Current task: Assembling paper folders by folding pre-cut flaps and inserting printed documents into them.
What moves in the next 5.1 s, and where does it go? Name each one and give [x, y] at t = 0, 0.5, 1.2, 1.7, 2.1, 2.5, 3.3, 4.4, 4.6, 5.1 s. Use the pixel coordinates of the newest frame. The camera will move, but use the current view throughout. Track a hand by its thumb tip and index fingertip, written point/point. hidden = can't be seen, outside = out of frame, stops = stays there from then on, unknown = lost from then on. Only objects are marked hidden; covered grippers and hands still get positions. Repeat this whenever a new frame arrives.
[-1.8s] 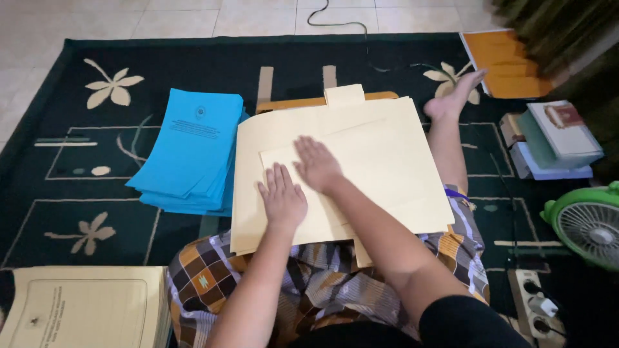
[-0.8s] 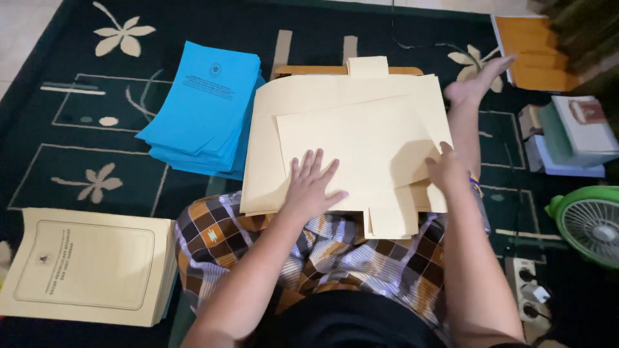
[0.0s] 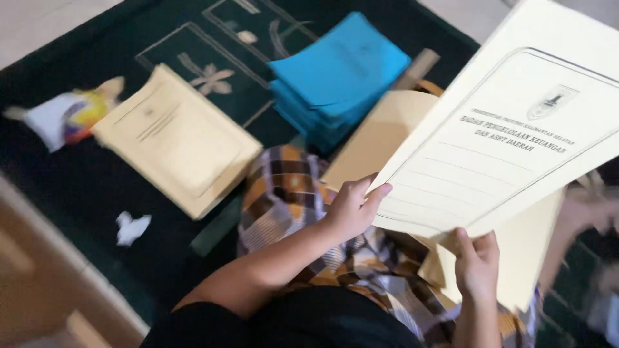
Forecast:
cream paper folder with printed cover: [503, 130] [197, 83] [175, 131] [176, 134] [176, 135] [180, 138] [226, 148] stops
cream paper folder with printed cover: [493, 246] [493, 246] [493, 246] [493, 246] [493, 246] [493, 246] [493, 246] [466, 185] [462, 182] [455, 182]
left hand: [393, 179]/[397, 179] [195, 153]/[175, 158] [172, 175]/[144, 172] [175, 174]/[149, 173] [182, 177]/[153, 175] [184, 177]/[157, 171] [446, 229]/[457, 224] [475, 243]/[489, 215] [467, 229]/[473, 205] [455, 218]/[464, 201]
right hand: [468, 244]/[478, 231] [305, 125]/[303, 114] [246, 135]/[243, 124] [235, 143]/[247, 125] [233, 146]/[245, 124] [247, 147]/[251, 119] [470, 291]/[479, 281] [475, 250]/[473, 248] [470, 245]/[483, 237] [471, 232]/[489, 224]

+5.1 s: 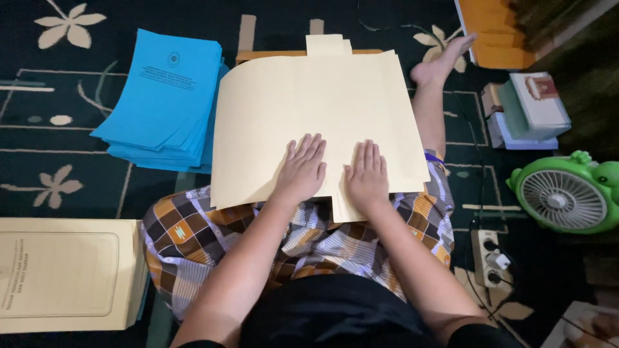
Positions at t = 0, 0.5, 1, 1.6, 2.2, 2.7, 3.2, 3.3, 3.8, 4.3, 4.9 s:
cream paper folder with printed cover: [317, 128] [318, 129] [315, 129] [314, 126] [307, 133] [309, 131] [305, 131] [304, 132] [304, 134] [305, 139] [309, 122]
left hand: [325, 164]/[325, 143] [330, 166]/[326, 144] [340, 179]/[347, 166] [283, 187]/[314, 160] [329, 182]/[346, 166] [329, 189]/[355, 178] [323, 194]/[351, 182] [322, 195]/[350, 183] [320, 196]/[351, 183] [321, 196]/[351, 183] [344, 178]/[358, 157]
right hand: [346, 164]/[359, 145] [336, 167]/[347, 142] [383, 159]/[403, 146] [372, 170]/[389, 154] [360, 179]/[358, 159] [351, 155]/[357, 135] [347, 118]/[355, 100] [346, 120]/[355, 104] [347, 99]/[355, 82] [346, 102]/[355, 85] [401, 117]/[409, 107]

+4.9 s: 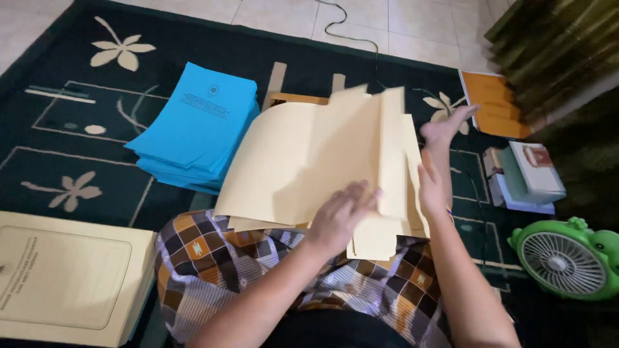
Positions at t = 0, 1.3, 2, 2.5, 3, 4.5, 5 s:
cream paper folder with printed cover: [324, 159] [363, 159] [329, 172] [330, 172] [329, 172] [330, 173] [327, 177]
left hand: [364, 211]/[381, 193] [289, 180]/[242, 145] [270, 145]/[258, 144] [310, 160]/[304, 144] [305, 157]/[297, 142] [318, 208]/[308, 188] [292, 226]/[298, 204]
right hand: [417, 163]/[423, 156] [414, 157]/[421, 148] [388, 164]/[400, 150] [315, 175]/[313, 156] [309, 153]/[318, 135] [365, 177]/[382, 163] [305, 168]/[315, 150]

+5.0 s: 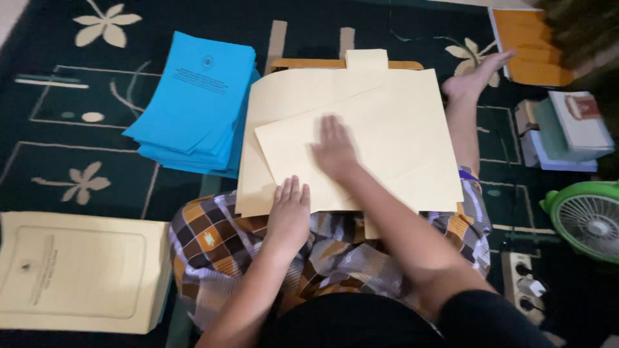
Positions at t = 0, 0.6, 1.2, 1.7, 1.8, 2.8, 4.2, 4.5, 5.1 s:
cream paper folder with printed cover: [337, 155] [339, 150] [399, 134] [353, 137] [354, 138] [123, 179] [66, 269] [83, 269] [83, 269]
cream paper folder with printed cover: [329, 85] [329, 85] [329, 85] [329, 85] [329, 85] [329, 85] [329, 85] [329, 85] [376, 135]
left hand: [301, 211]/[306, 187] [304, 212]/[308, 188] [318, 195]/[320, 184] [322, 177]/[321, 180] [330, 179]/[326, 181] [163, 277]/[173, 276] [102, 304]/[79, 319] [118, 271]/[101, 260] [377, 239]/[385, 211]
right hand: [312, 145]/[322, 124] [379, 133]/[396, 116] [437, 163]/[449, 149] [404, 173]/[404, 162] [403, 173]/[403, 162] [231, 163]/[222, 161] [142, 226]/[139, 208] [242, 214]/[224, 191] [399, 233]/[409, 211]

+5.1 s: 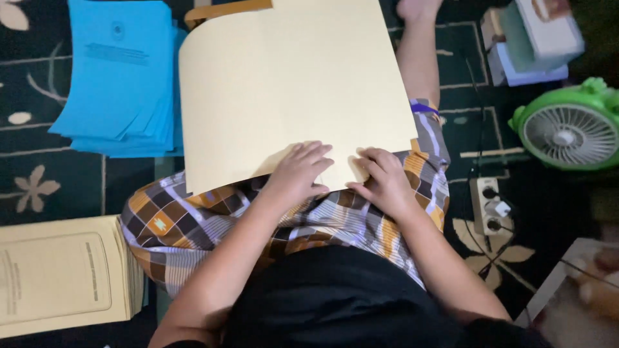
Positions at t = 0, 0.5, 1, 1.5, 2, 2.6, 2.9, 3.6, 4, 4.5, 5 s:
cream paper folder with printed cover: [295, 87] [304, 83] [298, 87] [290, 89] [288, 89] [271, 91] [268, 101] stops
left hand: [328, 195]/[333, 166] [332, 171]/[333, 163] [318, 149]/[327, 135] [329, 163]/[324, 133] [327, 160]/[329, 140] [320, 150]/[326, 129] [307, 166]/[317, 152] [321, 163]/[346, 149] [329, 170]/[344, 144] [335, 171]/[344, 143] [337, 168]/[344, 140]
right hand: [349, 185]/[355, 161] [356, 169]/[361, 150] [326, 151]/[322, 126] [342, 134]/[352, 111] [338, 145]/[352, 116] [358, 148]/[350, 138] [388, 133]/[389, 112] [342, 105]/[346, 81] [342, 119]/[350, 93] [335, 80]/[344, 56] [334, 49]/[344, 27]

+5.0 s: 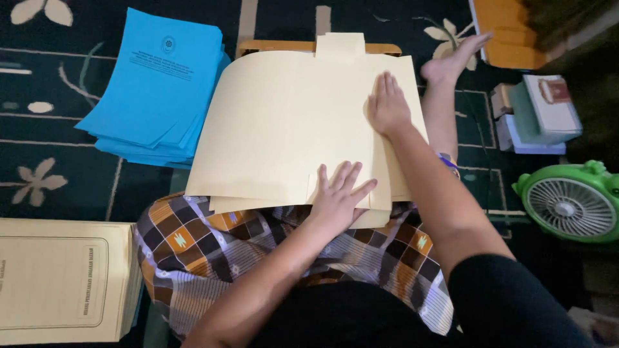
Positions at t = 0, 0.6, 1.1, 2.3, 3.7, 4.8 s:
cream paper folder with printed cover: [305, 129] [300, 131] [324, 169] [355, 185] [314, 139] [306, 142]
left hand: [368, 207]/[377, 181] [361, 187]/[372, 172] [360, 264]/[375, 266] [302, 261]/[310, 255] [283, 127]/[273, 109] [280, 160]/[268, 139]
right hand: [371, 96]/[381, 78] [416, 123]/[412, 113] [448, 177]/[450, 160] [506, 36]/[483, 39] [294, 135]/[296, 109] [326, 121]/[334, 98]

